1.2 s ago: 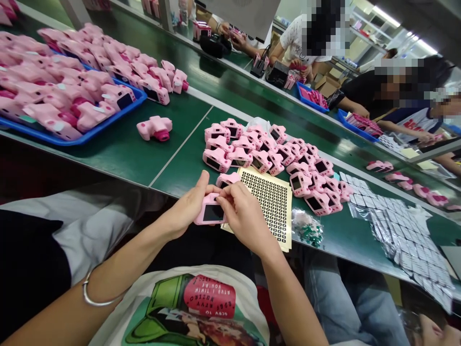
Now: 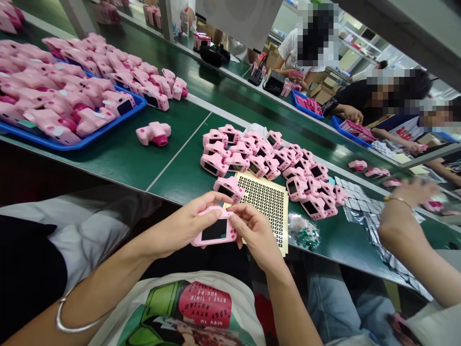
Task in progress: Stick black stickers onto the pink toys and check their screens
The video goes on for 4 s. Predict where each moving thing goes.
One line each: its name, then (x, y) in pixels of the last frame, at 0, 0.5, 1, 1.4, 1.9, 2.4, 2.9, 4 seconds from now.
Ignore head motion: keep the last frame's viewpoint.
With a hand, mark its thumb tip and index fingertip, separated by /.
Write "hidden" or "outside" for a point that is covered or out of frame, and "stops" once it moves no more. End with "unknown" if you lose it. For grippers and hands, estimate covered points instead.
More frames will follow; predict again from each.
pink toy camera: (215, 229) (258, 177) (240, 172) stops
pink toy camera: (228, 188) (233, 190) (222, 190) (215, 195) (225, 211) (228, 214) (230, 213) (220, 211)
left hand: (227, 210)/(235, 204) (233, 206)/(239, 182) (228, 201)/(229, 181) (227, 205)/(222, 185) (231, 221)/(235, 198) (230, 223)/(236, 206) (228, 221)/(241, 203) (221, 200)/(229, 190)
right hand: (230, 217)/(228, 213) (271, 182)/(271, 176) (248, 190)/(247, 192) (244, 191)/(243, 192) (230, 199)/(229, 203) (234, 202)/(233, 206) (234, 201)/(232, 206) (229, 209)/(229, 201)

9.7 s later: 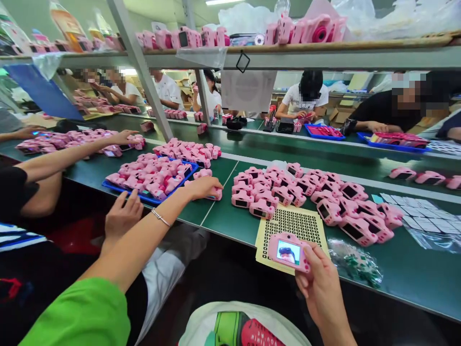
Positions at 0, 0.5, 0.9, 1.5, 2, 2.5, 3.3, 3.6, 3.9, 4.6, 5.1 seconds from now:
pink toy camera: (288, 252) (287, 251) (276, 240) (271, 237) (266, 233) (262, 231) (254, 218) stops
pink toy camera: hidden (219, 204) (229, 226) (239, 235) (234, 230) (231, 227) (223, 212) (231, 227) (247, 239) (255, 243) (256, 245)
right hand: (305, 244)/(299, 248) (302, 244)/(298, 247) (289, 232)/(287, 237) (285, 229)/(283, 236) (279, 226)/(279, 233) (274, 224)/(273, 229) (262, 223)/(264, 215) (283, 229)/(282, 227) (282, 232)/(281, 234) (261, 235)/(261, 239) (261, 237)/(261, 240)

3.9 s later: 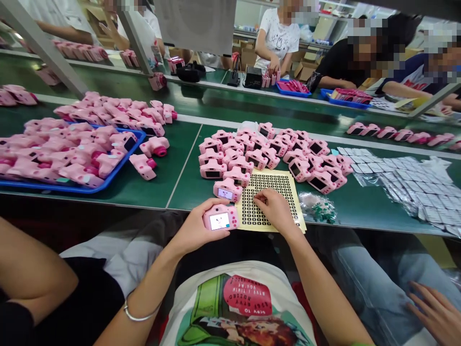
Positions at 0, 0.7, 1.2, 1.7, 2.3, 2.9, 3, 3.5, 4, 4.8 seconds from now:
pink toy camera: (228, 191) (228, 191) (228, 191) (228, 191) (228, 191) (235, 197) (236, 199) (236, 205) (223, 215) (221, 211)
pink toy camera: (221, 218) (230, 221) (232, 223) (232, 224) (197, 202) (203, 184) (203, 185) (209, 181) stops
left hand: (230, 233)/(228, 206) (239, 234)/(240, 207) (241, 233)/(241, 204) (239, 233)/(245, 204) (198, 195)/(201, 186) (209, 192)/(200, 168) (210, 198)/(200, 170) (215, 198)/(203, 166) (231, 227)/(228, 200) (233, 222)/(227, 197)
right hand: (256, 201)/(255, 202) (236, 211)/(236, 215) (237, 212)/(236, 216) (234, 215)/(236, 211) (240, 200)/(239, 194) (245, 200)/(245, 192) (246, 201)/(245, 194) (247, 208)/(247, 201) (242, 207)/(240, 202) (249, 191)/(250, 195)

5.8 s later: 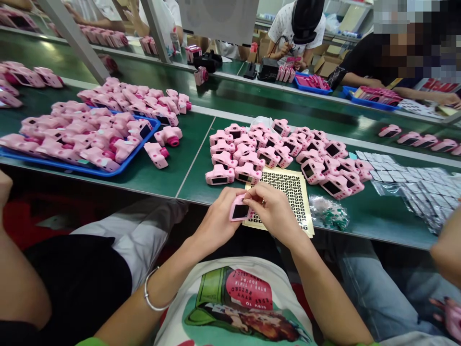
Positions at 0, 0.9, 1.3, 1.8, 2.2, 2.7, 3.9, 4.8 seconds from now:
pink toy camera: (241, 210) (240, 210) (236, 204) (231, 185) (226, 169) (228, 160) hidden hidden
pink toy camera: (220, 175) (220, 175) (220, 175) (216, 172) (211, 156) (215, 147) hidden hidden
pink toy camera: hidden hidden hidden hidden hidden hidden (155, 173) (209, 178)
pink toy camera: hidden hidden hidden hidden hidden hidden (175, 141) (239, 179)
pile of pink toy cameras: (254, 146) (254, 146) (254, 146) (250, 146) (245, 139) (242, 137) (247, 135) (247, 135)
left hand: (245, 215)/(250, 196) (244, 199)/(247, 195) (235, 201)/(233, 187) (228, 194)/(203, 154) (221, 176)/(206, 135) (225, 166)/(211, 124) (166, 173)/(158, 163) (221, 176)/(217, 172)
right hand: (246, 199)/(246, 203) (248, 208)/(245, 201) (246, 203)/(242, 195) (234, 191)/(245, 161) (227, 179)/(236, 149) (231, 168)/(236, 141) (178, 143)/(179, 138) (250, 178)/(249, 179)

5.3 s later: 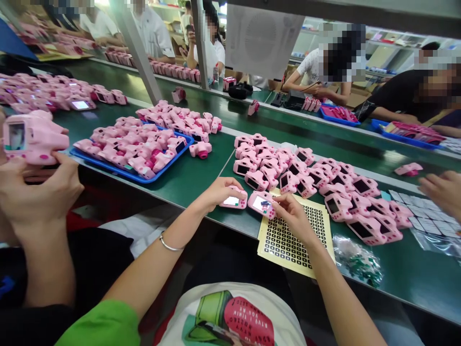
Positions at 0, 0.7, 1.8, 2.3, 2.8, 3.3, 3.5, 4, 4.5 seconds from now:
pink toy camera: (233, 198) (233, 198) (250, 216) (254, 222) (255, 225) (255, 224) (253, 222) (234, 204) (237, 177)
pink toy camera: (262, 204) (262, 203) (256, 193) stops
left hand: (247, 197)/(243, 192) (247, 197)/(243, 191) (258, 234)/(258, 208) (260, 238)/(263, 210) (256, 238)/(264, 212) (257, 235)/(264, 211) (261, 239)/(263, 210) (236, 191)/(240, 188) (240, 176)/(245, 168)
right hand: (274, 204)/(273, 204) (273, 203)/(272, 202) (279, 214)/(279, 220) (266, 211)/(264, 216) (262, 214)/(260, 217) (262, 224)/(255, 218) (265, 231)/(253, 216) (272, 212)/(270, 203) (261, 200)/(261, 190)

